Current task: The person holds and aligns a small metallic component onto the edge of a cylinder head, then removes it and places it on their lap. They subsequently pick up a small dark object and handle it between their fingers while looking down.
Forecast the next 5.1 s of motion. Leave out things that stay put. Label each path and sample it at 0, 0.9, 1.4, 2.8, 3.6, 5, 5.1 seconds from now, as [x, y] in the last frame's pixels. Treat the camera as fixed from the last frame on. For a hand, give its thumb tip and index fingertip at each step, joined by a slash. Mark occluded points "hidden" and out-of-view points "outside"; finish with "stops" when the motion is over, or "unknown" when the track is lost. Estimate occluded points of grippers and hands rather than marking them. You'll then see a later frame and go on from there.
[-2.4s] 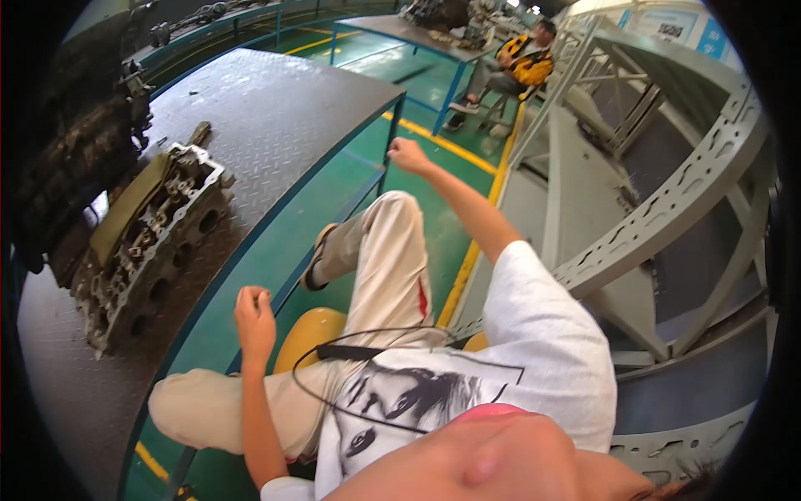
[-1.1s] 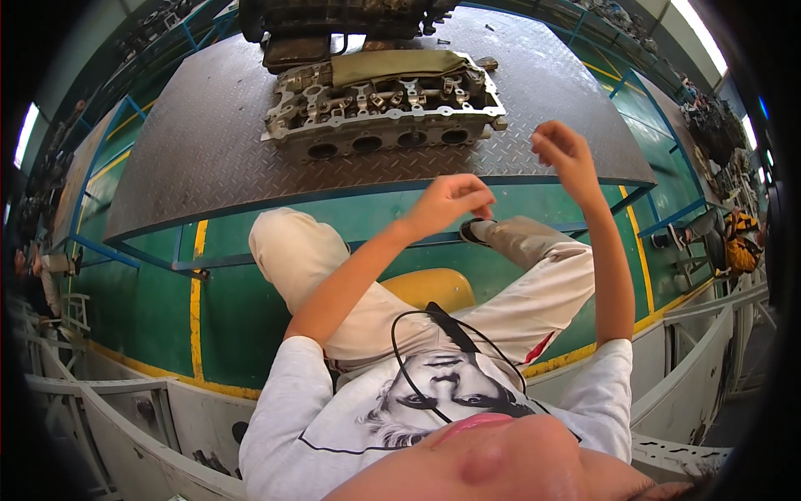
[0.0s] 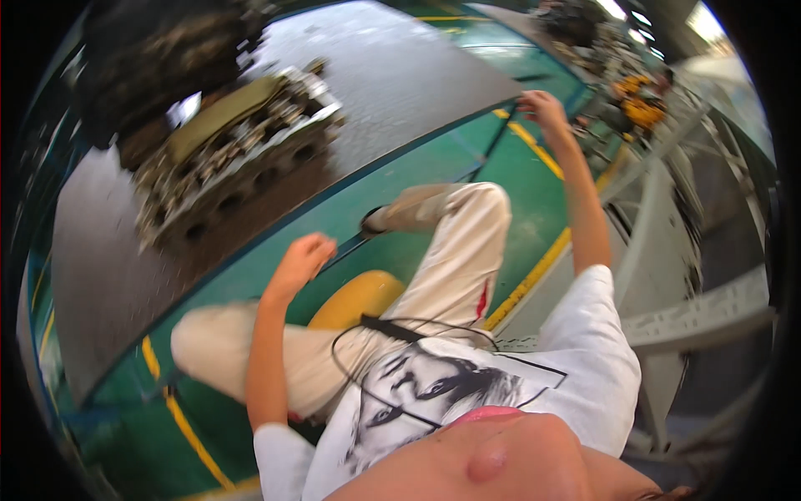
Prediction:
left hand: [330, 242]/[327, 258] [361, 278]/[362, 283] [372, 287]/[373, 289] [384, 284]/[384, 285] [376, 285]/[374, 289] [373, 271]/[371, 271] [384, 238]/[379, 220]
right hand: [524, 92]/[520, 94] [574, 147]/[574, 145] [588, 153]/[590, 152] [627, 154]/[629, 155] [626, 154]/[628, 157] [588, 131]/[591, 128] [527, 128]/[528, 120]

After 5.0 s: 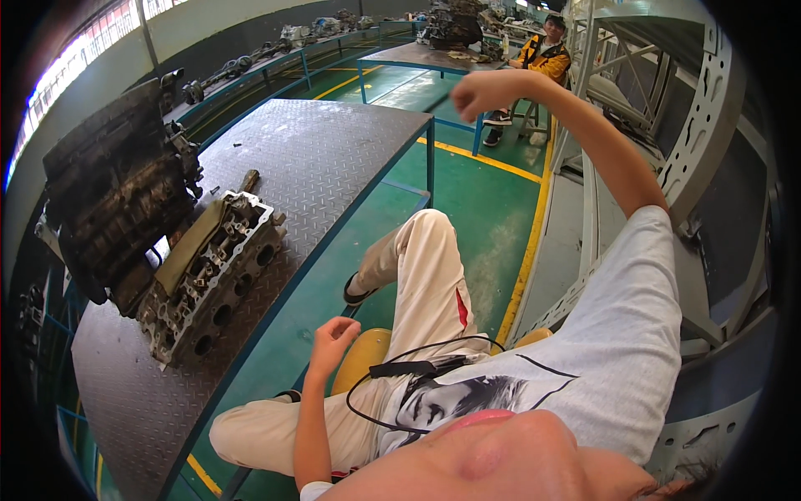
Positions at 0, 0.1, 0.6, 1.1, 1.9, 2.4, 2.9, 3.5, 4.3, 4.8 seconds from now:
left hand: [357, 324]/[357, 325] [345, 292]/[338, 279] [350, 246]/[358, 251] [313, 273]/[321, 283] [324, 329]/[327, 344] [325, 350]/[330, 359] [334, 361]/[340, 358] [325, 361]/[329, 359] [272, 376]/[278, 383] [198, 381]/[201, 381]
right hand: [471, 120]/[474, 116] [404, 153]/[405, 145] [343, 117]/[347, 112] [397, 76]/[401, 74] [438, 141]/[441, 140] [441, 149]/[443, 149] [441, 147]/[444, 146] [438, 144]/[441, 144] [403, 143]/[407, 142] [339, 173]/[343, 174]

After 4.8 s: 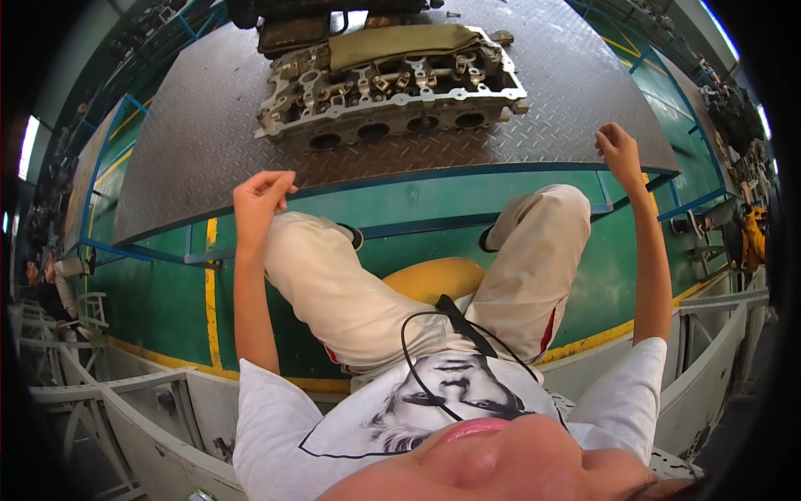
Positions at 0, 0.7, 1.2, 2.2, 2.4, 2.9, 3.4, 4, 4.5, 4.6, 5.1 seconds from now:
left hand: [288, 175]/[291, 175] [257, 166]/[258, 171] [257, 165]/[258, 172] [262, 161]/[259, 168] [265, 164]/[262, 172] [270, 193]/[266, 198] [396, 265]/[389, 263] [426, 283]/[419, 282] [413, 280]/[407, 279] [412, 279]/[406, 278] [410, 271]/[403, 273]
right hand: [600, 133]/[600, 136] [547, 130]/[546, 132] [544, 125]/[543, 127] [538, 128]/[539, 127] [537, 132]/[539, 133] [523, 164]/[524, 161] [474, 232]/[477, 228] [456, 246]/[459, 243] [454, 249]/[453, 245] stops

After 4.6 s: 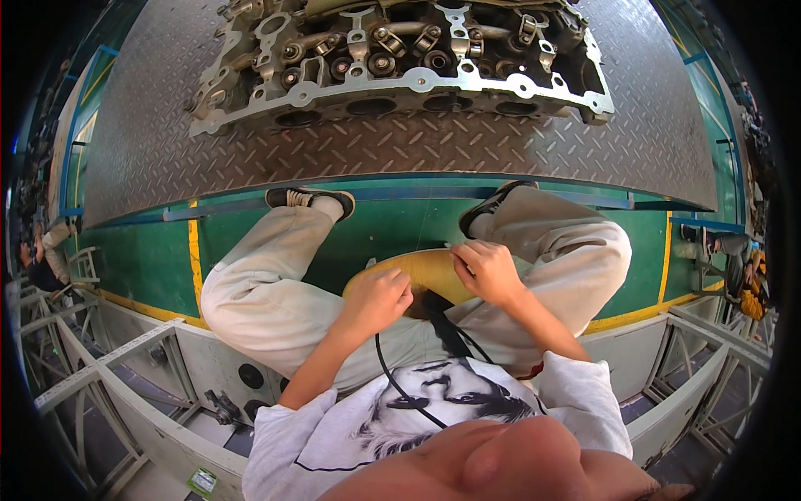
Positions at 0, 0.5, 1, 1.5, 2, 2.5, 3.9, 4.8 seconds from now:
thin fine wire: [432, 266] [429, 266] [434, 271] [437, 263] [437, 254] [440, 234] [443, 187] [437, 206]
left hand: [407, 291]/[400, 290] [404, 280]/[397, 282] [419, 279]/[412, 279] [423, 273]/[417, 275] [418, 258]/[412, 263] [427, 243]/[421, 245] [432, 195]/[428, 191] [426, 208]/[420, 204]
right hand: [460, 260]/[460, 255] [457, 266]/[456, 259] [454, 270]/[454, 265] [454, 262]/[456, 259] [457, 250]/[459, 251] [455, 228]/[456, 229] [458, 187]/[458, 184] [452, 207]/[453, 205]

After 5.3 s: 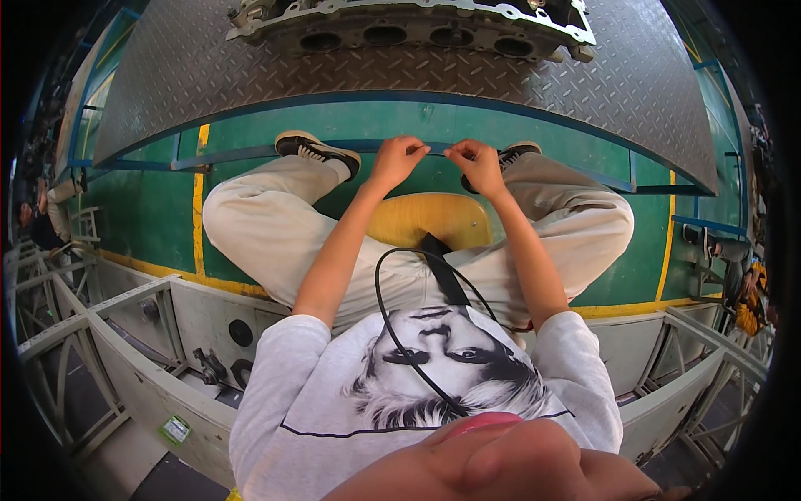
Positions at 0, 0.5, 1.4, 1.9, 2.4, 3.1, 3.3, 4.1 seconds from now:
left hand: [428, 150]/[423, 150] [431, 155]/[425, 157] [430, 190]/[421, 195] [332, 179]/[344, 192] [282, 147]/[296, 165] [245, 75]/[264, 77] [240, 70]/[258, 69] [244, 73]/[256, 75]
right hand: [449, 153]/[454, 155] [445, 157]/[451, 159] [502, 170]/[501, 183] [601, 164]/[593, 173] [621, 163]/[614, 169] [619, 103]/[610, 101] [613, 94]/[606, 94] [599, 89]/[595, 91]

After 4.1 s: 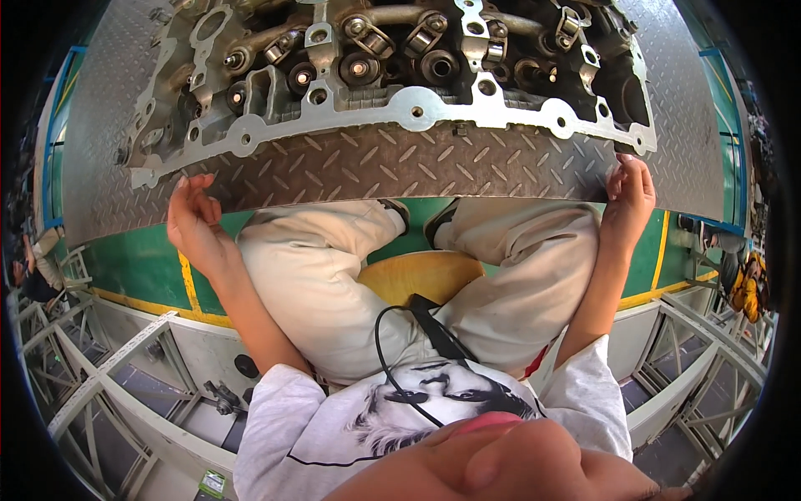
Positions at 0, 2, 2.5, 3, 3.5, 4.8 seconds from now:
left hand: [181, 181]/[196, 178] [175, 177]/[184, 173] [193, 152]/[203, 151] [205, 150]/[209, 151] [193, 159]/[201, 163] [182, 161]/[195, 158]
right hand: [627, 156]/[622, 158] [634, 152]/[627, 157] [623, 138]/[617, 143] [635, 144]/[631, 147] [626, 138]/[623, 137] [631, 145]/[624, 149]

